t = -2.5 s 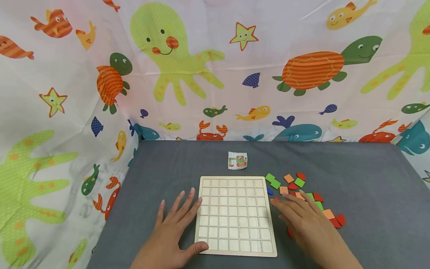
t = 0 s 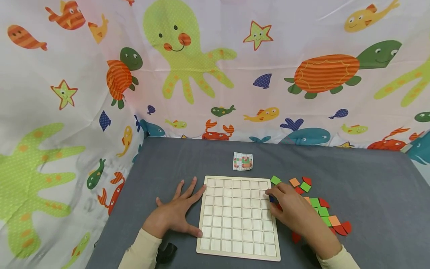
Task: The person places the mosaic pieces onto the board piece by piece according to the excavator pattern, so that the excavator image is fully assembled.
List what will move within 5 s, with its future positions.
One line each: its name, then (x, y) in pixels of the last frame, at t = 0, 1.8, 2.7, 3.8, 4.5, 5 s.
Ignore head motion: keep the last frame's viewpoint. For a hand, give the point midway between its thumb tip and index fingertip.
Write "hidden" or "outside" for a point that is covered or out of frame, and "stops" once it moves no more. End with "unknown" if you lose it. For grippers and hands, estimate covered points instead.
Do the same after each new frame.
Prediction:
right hand: (269, 199) (266, 204) (267, 205) (270, 202) (295, 181) (297, 180)

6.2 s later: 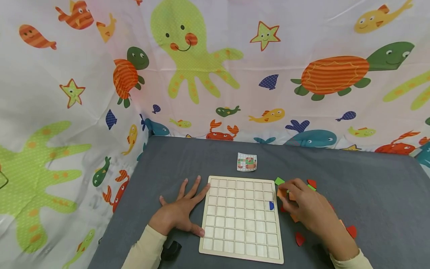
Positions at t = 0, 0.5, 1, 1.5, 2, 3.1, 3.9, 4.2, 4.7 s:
orange square tile: (281, 194) (273, 213) (270, 216) stops
right hand: (280, 194) (270, 213) (268, 218) (268, 218) (268, 217) (288, 191) (287, 188) (289, 188) (281, 190)

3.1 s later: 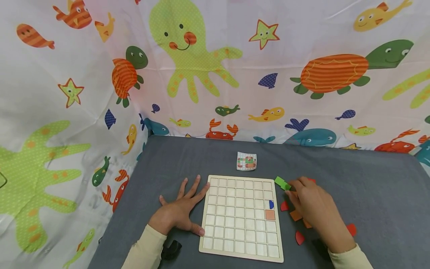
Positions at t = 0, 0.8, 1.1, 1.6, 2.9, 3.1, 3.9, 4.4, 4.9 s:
green square tile: (286, 186) (286, 186) (287, 185) (280, 188) (260, 202) stops
right hand: (288, 190) (287, 187) (289, 187) (281, 189) (260, 205) (260, 205) (260, 205) (261, 201) (272, 189)

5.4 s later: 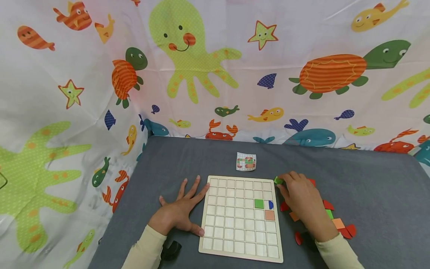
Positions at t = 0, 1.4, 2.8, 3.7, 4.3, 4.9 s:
green square tile: (278, 181) (267, 195) (259, 214) stops
right hand: (279, 183) (269, 197) (261, 217) (259, 215) (257, 215) (269, 210)

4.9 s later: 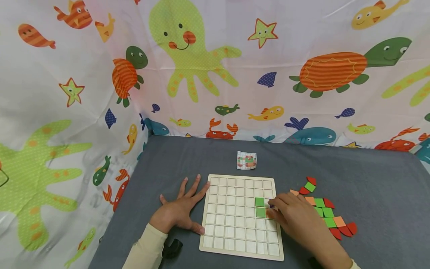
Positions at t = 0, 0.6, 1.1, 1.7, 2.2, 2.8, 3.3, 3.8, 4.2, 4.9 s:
green square tile: (328, 212) (328, 212) (328, 212) (327, 211) (327, 211) (328, 209) (328, 208) (310, 201) (282, 202) (251, 211)
right hand: (269, 208) (303, 203) (330, 210) (329, 213) (329, 213) (327, 211) (329, 211) (310, 205) (283, 202) (254, 208)

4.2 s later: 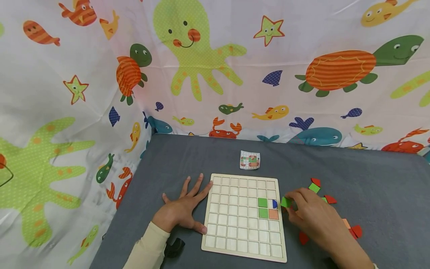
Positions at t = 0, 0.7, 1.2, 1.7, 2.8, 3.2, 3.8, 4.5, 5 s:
green square tile: (286, 203) (254, 211) stops
right hand: (287, 203) (257, 209) (256, 210) (257, 211) (255, 212) (266, 205) (308, 201) (324, 209) (322, 214)

